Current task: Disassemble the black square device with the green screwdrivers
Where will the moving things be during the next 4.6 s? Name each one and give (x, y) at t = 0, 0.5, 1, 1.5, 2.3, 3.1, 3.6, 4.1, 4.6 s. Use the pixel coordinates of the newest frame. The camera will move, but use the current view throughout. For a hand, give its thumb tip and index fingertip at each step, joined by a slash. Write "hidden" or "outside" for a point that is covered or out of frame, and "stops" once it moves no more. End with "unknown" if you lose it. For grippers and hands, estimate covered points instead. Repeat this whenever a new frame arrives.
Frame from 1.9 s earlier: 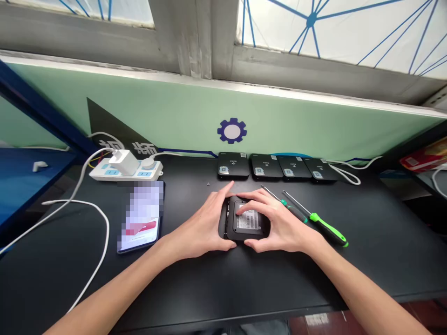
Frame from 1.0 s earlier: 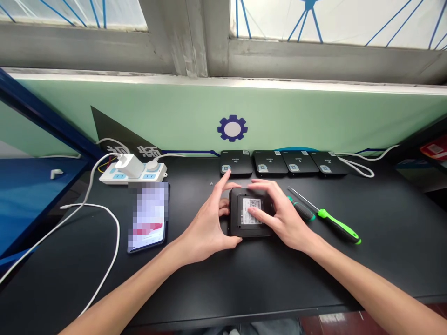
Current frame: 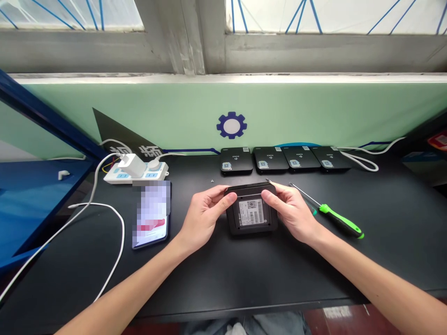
black square device with white label: (251, 210) (253, 221) (247, 220) (247, 215) (246, 217) (253, 223) (256, 228) stops
tiny silver screws: (212, 181) (212, 181) (212, 181) (212, 181) (212, 181) (212, 181) (215, 182) (244, 182) (250, 193)
left hand: (243, 193)/(241, 199) (251, 205)/(247, 211) (248, 202)/(243, 203) (244, 197)/(236, 197) (242, 193)/(236, 192) (217, 185)/(215, 177) (214, 182)/(216, 182) (248, 180)/(243, 186) (258, 194)/(251, 203)
right hand: (260, 191)/(255, 200) (257, 193)/(251, 203) (256, 195)/(252, 208) (255, 201)/(250, 209) (254, 197)/(245, 204) (247, 202)/(243, 197) (241, 211)/(239, 197) (251, 198)/(249, 183) (253, 202)/(251, 192)

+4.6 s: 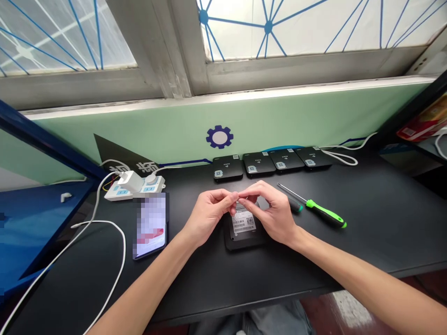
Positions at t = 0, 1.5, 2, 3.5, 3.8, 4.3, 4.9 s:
left hand: (243, 195)/(240, 205) (231, 189)/(227, 192) (232, 189)/(228, 192) (243, 197)/(237, 200) (243, 200)/(241, 202) (235, 194)/(231, 198) (224, 187)/(220, 182)
right hand: (241, 203)/(239, 195) (253, 213)/(256, 210) (253, 212)/(255, 207) (242, 206)/(240, 203) (242, 205)/(241, 205) (243, 206)/(243, 210) (237, 238)/(236, 244)

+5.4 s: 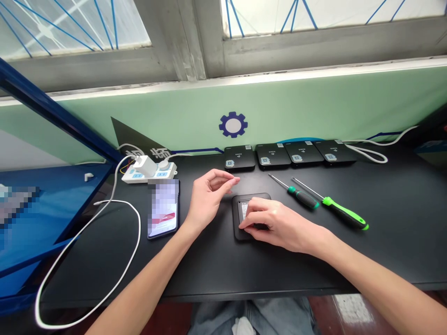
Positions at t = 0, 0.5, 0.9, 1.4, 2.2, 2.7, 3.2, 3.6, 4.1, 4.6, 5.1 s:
black square device with white label: (254, 217) (254, 217) (254, 217) (254, 217) (255, 214) (253, 205) (253, 201) (254, 199) (253, 199) (248, 205) (249, 210)
left hand: (240, 179)/(235, 180) (245, 197)/(241, 199) (245, 199)/(243, 202) (240, 200)/(243, 206) (243, 241)/(252, 195) (242, 233)/(252, 186) (238, 190)/(235, 170) (240, 193)/(236, 173) (239, 192)/(236, 174) (241, 194)/(238, 175) (250, 216)/(249, 183)
right hand: (247, 230)/(242, 234) (265, 188)/(260, 190) (266, 190)/(260, 193) (268, 188)/(262, 190) (259, 239)/(242, 189) (255, 226)/(245, 187) (254, 222)/(248, 184) (254, 221)/(250, 186) (253, 219)/(248, 185) (248, 227)/(245, 186) (297, 190)/(293, 184)

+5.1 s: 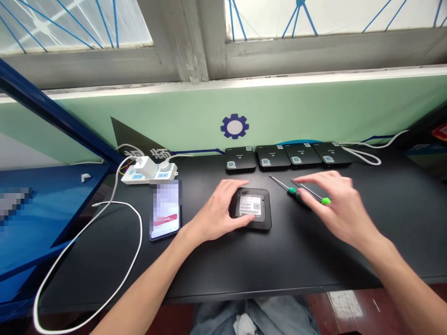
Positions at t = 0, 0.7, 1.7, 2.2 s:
large lime green and black screwdriver: (328, 202) (342, 186) (282, 177) (267, 167)
left hand: (253, 216)/(251, 184) (262, 225)/(264, 199) (264, 225)/(262, 195) (264, 224)/(262, 197)
right hand: (298, 191)/(294, 185) (339, 188)/(336, 187) (271, 179)/(287, 184) (263, 177)/(277, 172)

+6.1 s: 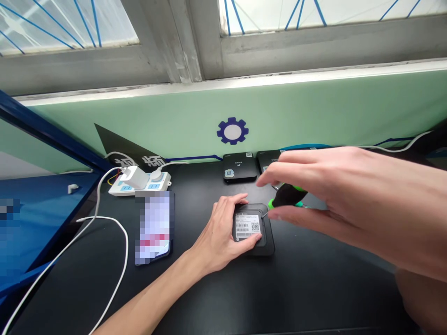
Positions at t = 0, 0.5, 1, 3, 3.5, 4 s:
right hand: (280, 204)/(275, 199) (285, 198)/(279, 211) (288, 201)/(278, 210) (290, 196)/(283, 196) unknown

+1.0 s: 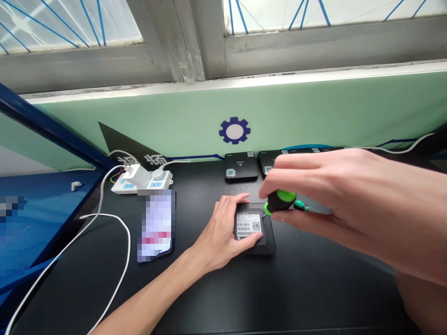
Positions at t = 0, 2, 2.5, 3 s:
right hand: (289, 200)/(279, 209) (291, 195)/(284, 195) unknown

